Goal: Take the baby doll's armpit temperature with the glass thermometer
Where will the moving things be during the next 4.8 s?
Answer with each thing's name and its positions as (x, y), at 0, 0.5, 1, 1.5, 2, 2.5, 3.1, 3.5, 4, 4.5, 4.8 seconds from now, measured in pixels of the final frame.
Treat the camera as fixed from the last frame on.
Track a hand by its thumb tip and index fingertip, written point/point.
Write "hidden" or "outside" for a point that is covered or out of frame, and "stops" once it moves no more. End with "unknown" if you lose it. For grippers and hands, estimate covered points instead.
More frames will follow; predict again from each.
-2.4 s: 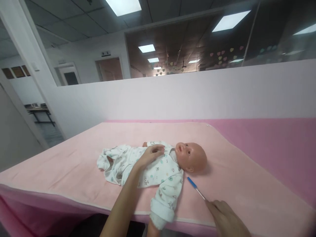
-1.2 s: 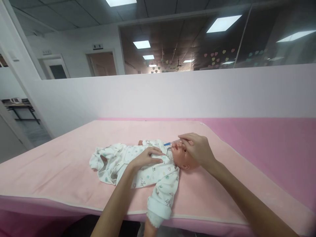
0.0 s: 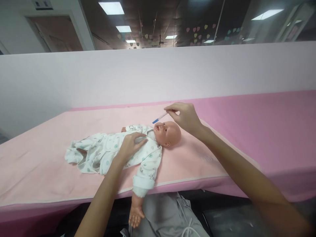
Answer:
glass thermometer with blue tip: (161, 117) (165, 115) (188, 143) hidden hidden hidden hidden hidden hidden hidden hidden
white patterned baby onesie: (120, 153) (121, 152) (121, 152) (131, 153) (128, 152) stops
left hand: (146, 138)/(147, 137) (145, 137)/(146, 137) (147, 138)/(144, 138) (140, 123)/(137, 121) (137, 116)/(138, 117) (147, 127)/(142, 131) (145, 126)/(140, 131) (142, 136)/(140, 128) (144, 135)/(141, 127) (134, 148)/(137, 142) (135, 146)/(137, 143)
right hand: (171, 109)/(164, 111) (174, 107)/(167, 109) (207, 144)/(205, 140) (148, 126)/(143, 127) (151, 134)/(151, 139) (170, 116)/(167, 116) (168, 118)/(165, 121) (170, 118)/(167, 119) (169, 119)/(166, 122) stops

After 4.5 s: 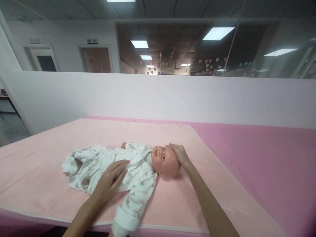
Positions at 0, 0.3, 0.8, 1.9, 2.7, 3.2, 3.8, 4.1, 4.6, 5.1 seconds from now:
left hand: (126, 169)/(130, 163) (127, 168)/(130, 164) (126, 164)/(131, 162) (125, 169)/(125, 169) (110, 170)/(112, 167) (115, 169)/(117, 169) (114, 167)/(117, 164) (140, 139)/(140, 136) (140, 144)/(138, 147) (141, 152)/(142, 148)
right hand: (169, 143)/(165, 146) (169, 143)/(166, 148) (169, 143)/(167, 149) (170, 144)/(168, 149) (170, 144)/(167, 149) (170, 143)/(168, 149) (170, 143)/(166, 148) (172, 143)/(171, 138) (172, 142)/(169, 145) (163, 143)/(162, 148)

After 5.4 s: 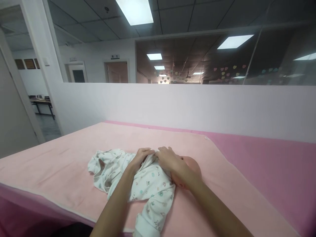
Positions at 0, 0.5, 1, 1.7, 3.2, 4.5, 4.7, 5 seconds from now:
glass thermometer with blue tip: hidden (165, 145) (160, 129) (160, 131) (161, 129) (160, 130) (160, 130) (159, 132)
left hand: (156, 152)/(155, 155) (152, 148)/(153, 152) (160, 162)/(157, 166) (161, 161)/(157, 165) (161, 165)/(161, 166) stops
right hand: (161, 156)/(158, 160) (176, 143)/(174, 149) (178, 131)/(175, 139) (177, 133)/(172, 128) (179, 131)/(173, 129) (179, 132)/(172, 130) stops

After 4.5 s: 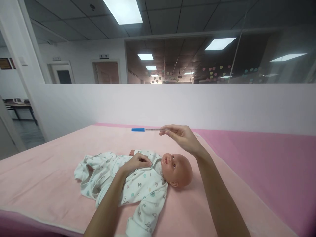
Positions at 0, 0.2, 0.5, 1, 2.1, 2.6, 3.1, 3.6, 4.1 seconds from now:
glass thermometer with blue tip: (147, 130) (147, 130) (145, 132) (141, 135) (169, 202) (167, 203) (169, 207) stops
left hand: (152, 165)/(152, 166) (152, 165)/(152, 166) (152, 165)/(152, 166) (152, 165)/(152, 166) (151, 165)/(152, 165) (151, 164)/(151, 165) (148, 157)/(148, 158) (149, 160)/(149, 163) (149, 164)/(149, 167)
right hand: (166, 130)/(160, 129) (167, 131)/(160, 129) (165, 132)/(159, 131) (163, 136)/(155, 133) (177, 224)/(170, 212) (173, 222)/(170, 226) (154, 168)/(150, 169) (154, 162)/(151, 165) (153, 163)/(152, 166)

